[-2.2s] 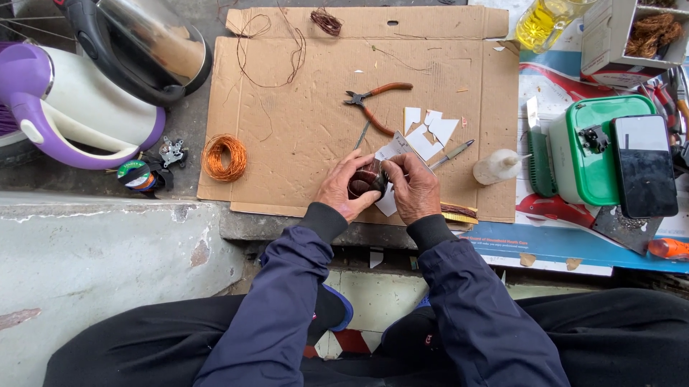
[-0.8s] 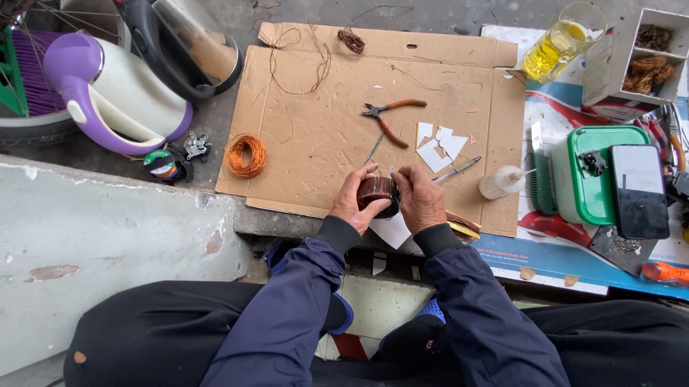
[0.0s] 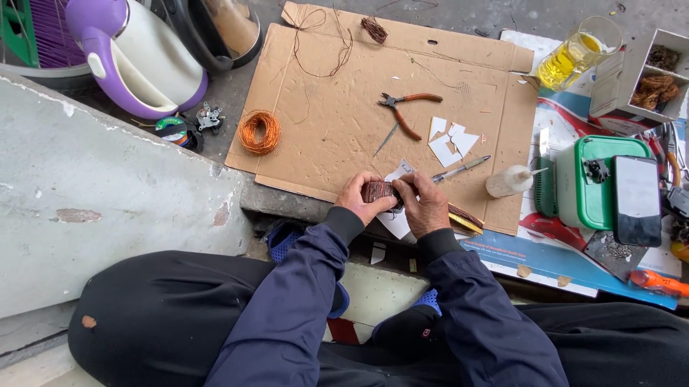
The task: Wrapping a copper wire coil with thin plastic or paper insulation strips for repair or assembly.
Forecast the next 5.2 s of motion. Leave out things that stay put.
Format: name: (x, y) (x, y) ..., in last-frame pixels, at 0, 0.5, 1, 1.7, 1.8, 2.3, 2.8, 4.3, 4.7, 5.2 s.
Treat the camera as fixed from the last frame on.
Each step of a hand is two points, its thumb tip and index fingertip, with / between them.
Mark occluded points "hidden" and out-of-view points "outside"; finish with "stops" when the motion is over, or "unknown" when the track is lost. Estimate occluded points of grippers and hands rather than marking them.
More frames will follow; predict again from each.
yellow flat shuttle wound with copper wire: (464, 219) (464, 219) (464, 219) (464, 219) (464, 219) (464, 219) hidden (445, 184) (444, 176) (437, 165)
left hand: (398, 204)/(381, 180) (399, 202)/(383, 184) (400, 202)/(386, 183) stops
right hand: (396, 182)/(399, 185) (402, 191)/(407, 183) (407, 178)/(405, 182) (403, 170)/(403, 172) (403, 170)/(404, 172) (400, 173)/(401, 178) (397, 177)/(396, 181) (454, 202)/(456, 184) (458, 187)/(461, 175) (424, 173)/(444, 161)

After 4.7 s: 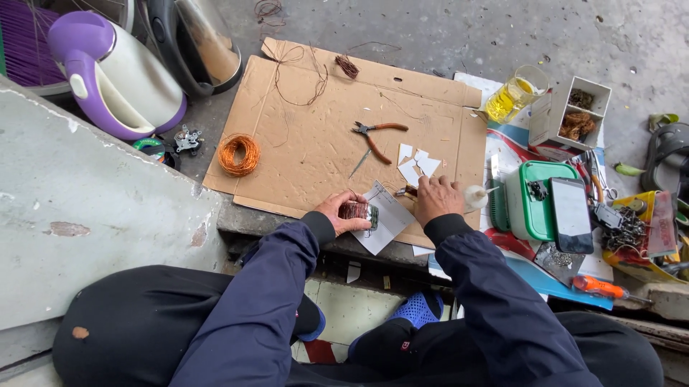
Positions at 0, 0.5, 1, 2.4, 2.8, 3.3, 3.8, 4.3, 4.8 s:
yellow flat shuttle wound with copper wire: (410, 192) (404, 181) (382, 184) (361, 190) (355, 230) (363, 242) (450, 285) (448, 229) (431, 232)
left hand: (372, 227)/(364, 201) (369, 226)/(362, 200) (368, 224)/(361, 198) (373, 222)/(365, 198) (372, 222)/(364, 201) (371, 222)/(363, 200) (372, 220)/(360, 200) (374, 214)/(356, 201) (374, 210)/(357, 197)
right hand: (423, 201)/(426, 191) (393, 188)/(410, 177) (382, 189)/(388, 177) (353, 186)/(356, 179) (386, 167)/(379, 188) (353, 254)/(355, 269) (461, 302)/(469, 309) (395, 243)/(397, 219) (381, 255)/(378, 254)

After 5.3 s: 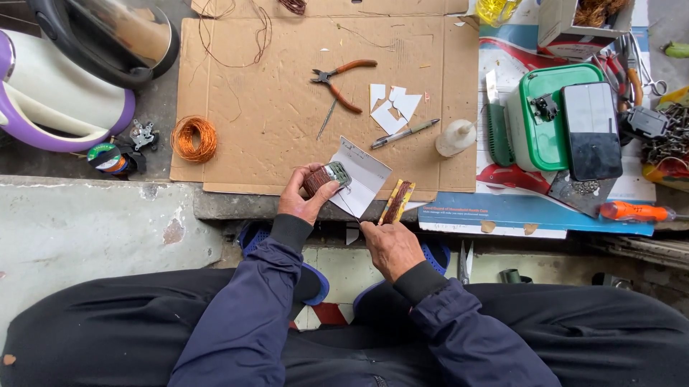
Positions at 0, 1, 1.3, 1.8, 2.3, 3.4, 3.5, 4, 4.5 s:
yellow flat shuttle wound with copper wire: (396, 203) (315, 197) stops
right hand: (370, 234)/(365, 232) (326, 164)/(319, 161) (314, 155)/(308, 153) (317, 152)/(312, 150) (323, 158)/(324, 151) (319, 157)/(319, 162) (320, 157)/(320, 161) (322, 158)/(323, 163) (322, 160)/(324, 165)

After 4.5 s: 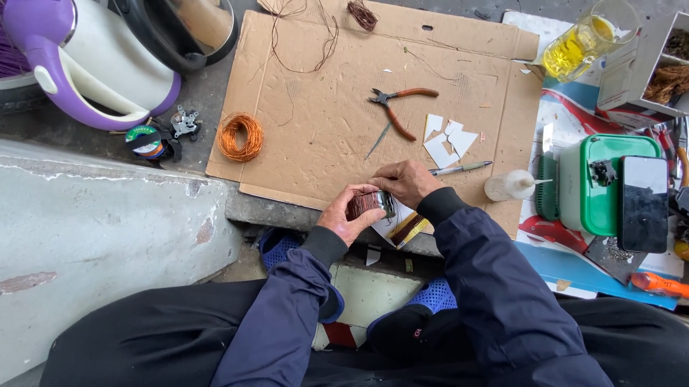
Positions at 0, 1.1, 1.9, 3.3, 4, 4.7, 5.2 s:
yellow flat shuttle wound with copper wire: (407, 228) (409, 246) (411, 192) (378, 145) (366, 168) (344, 180) (354, 194)
right hand: (374, 181)/(374, 185) (410, 259)/(400, 232) (413, 177)/(418, 159) (423, 99)/(404, 91) (404, 137)/(408, 117) (360, 157)/(361, 141) (355, 186)/(356, 179)

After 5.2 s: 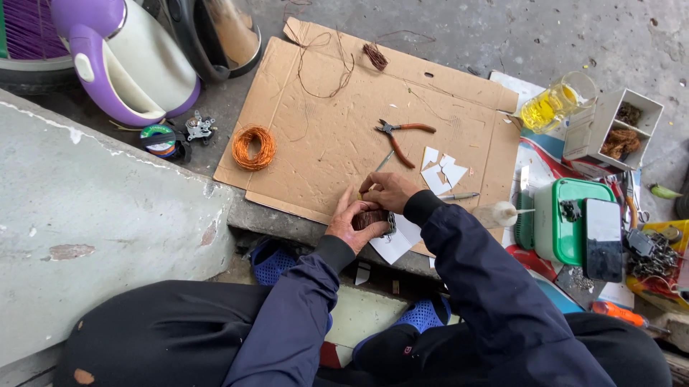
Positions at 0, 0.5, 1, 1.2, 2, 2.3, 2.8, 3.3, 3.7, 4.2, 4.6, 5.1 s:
yellow flat shuttle wound with copper wire: (374, 200) (379, 242) (389, 254) (397, 337) hidden hidden hidden hidden hidden hidden (387, 291) (387, 291)
left hand: (389, 225)/(375, 207) (392, 227)/(380, 209) (391, 226)/(381, 208) (387, 228)/(381, 212) (390, 213)/(372, 201) (389, 211)/(369, 198) (385, 212)/(369, 198) (384, 213)/(369, 200) (383, 213)/(367, 200) (388, 220)/(373, 207) stops
right hand: (363, 198)/(363, 193) (413, 188)/(401, 192) (374, 267)/(380, 282) (402, 339)/(403, 340) (382, 256)/(394, 239) (385, 247)/(386, 246) (403, 249)/(394, 240) (411, 258)/(403, 251) (407, 271)/(404, 265) (413, 292)/(410, 291) (386, 249)/(384, 240) (384, 239)/(384, 239)

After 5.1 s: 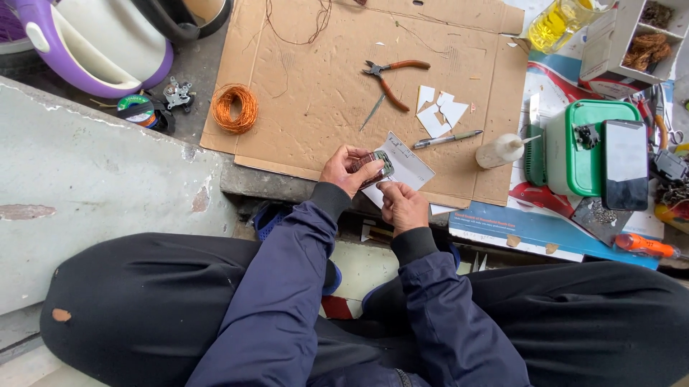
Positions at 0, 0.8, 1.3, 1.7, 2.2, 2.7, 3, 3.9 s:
right hand: (383, 186)/(383, 187) (390, 196)/(385, 200) (387, 209)/(372, 213) (434, 193)/(414, 199) (429, 177)/(429, 208) (427, 183)/(427, 213) (421, 190)/(401, 192) (401, 144)/(389, 161)

